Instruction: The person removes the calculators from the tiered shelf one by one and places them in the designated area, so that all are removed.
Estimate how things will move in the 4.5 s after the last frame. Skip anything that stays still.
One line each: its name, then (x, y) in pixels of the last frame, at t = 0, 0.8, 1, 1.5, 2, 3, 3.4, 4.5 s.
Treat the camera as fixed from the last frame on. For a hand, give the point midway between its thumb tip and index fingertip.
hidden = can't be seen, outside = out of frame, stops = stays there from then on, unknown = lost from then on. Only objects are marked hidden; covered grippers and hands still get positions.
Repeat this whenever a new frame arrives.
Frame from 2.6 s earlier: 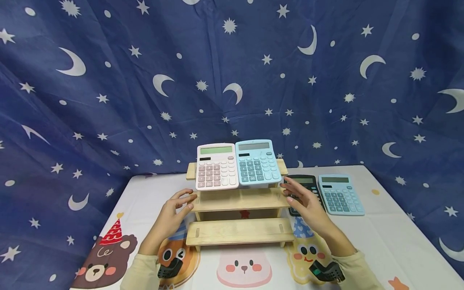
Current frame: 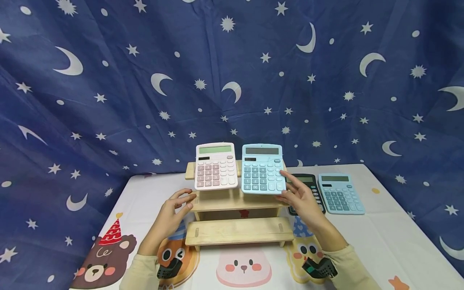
light blue calculator: (263, 169) (267, 168) (270, 167) (278, 166) (292, 162) (307, 173) (312, 178) (321, 190)
right hand: (282, 179) (286, 180) (289, 179) (298, 178) (310, 174) (326, 185) (333, 191) (345, 203)

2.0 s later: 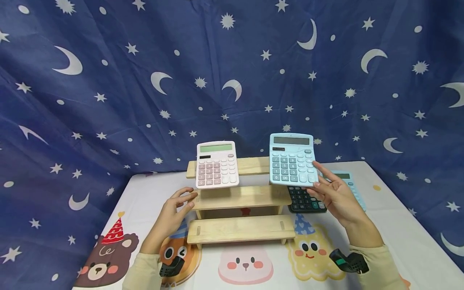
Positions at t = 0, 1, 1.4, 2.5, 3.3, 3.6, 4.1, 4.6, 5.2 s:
light blue calculator: (294, 160) (308, 170) (314, 176) (323, 189) (324, 206) (325, 211) (323, 222) (319, 228) (320, 229)
right hand: (312, 172) (327, 183) (335, 188) (346, 201) (348, 217) (349, 224) (347, 232) (344, 236) (342, 238)

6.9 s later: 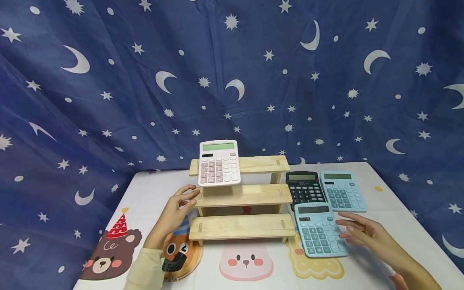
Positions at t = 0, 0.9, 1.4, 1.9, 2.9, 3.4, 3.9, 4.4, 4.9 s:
pink and white calculator: (219, 163) (219, 163) (219, 163) (219, 163) (219, 163) (220, 163) (220, 164) (226, 167) (232, 172)
right hand: (339, 218) (296, 197) (271, 193) (252, 188) (235, 172) (235, 169) (236, 170) (242, 173) (249, 178)

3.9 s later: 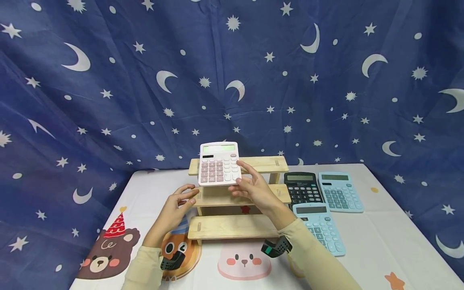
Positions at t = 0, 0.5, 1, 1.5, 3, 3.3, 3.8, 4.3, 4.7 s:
pink and white calculator: (220, 164) (225, 167) (231, 172) (236, 175) (261, 179) (268, 181) (274, 183) (282, 187) (289, 190)
right hand: (236, 170) (242, 174) (248, 178) (254, 180) (279, 188) (286, 191) (294, 193) (301, 197) (309, 200)

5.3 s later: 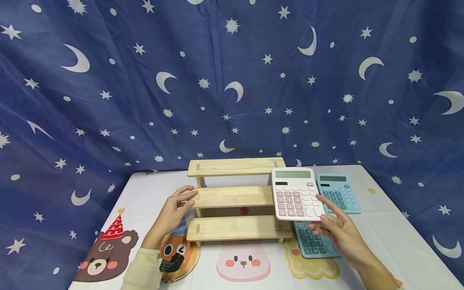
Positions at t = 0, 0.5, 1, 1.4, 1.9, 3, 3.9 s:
pink and white calculator: (297, 194) (304, 197) (310, 199) (316, 200) (326, 203) (345, 210) (355, 218)
right hand: (318, 203) (325, 206) (331, 209) (337, 210) (346, 214) (366, 220) (378, 227)

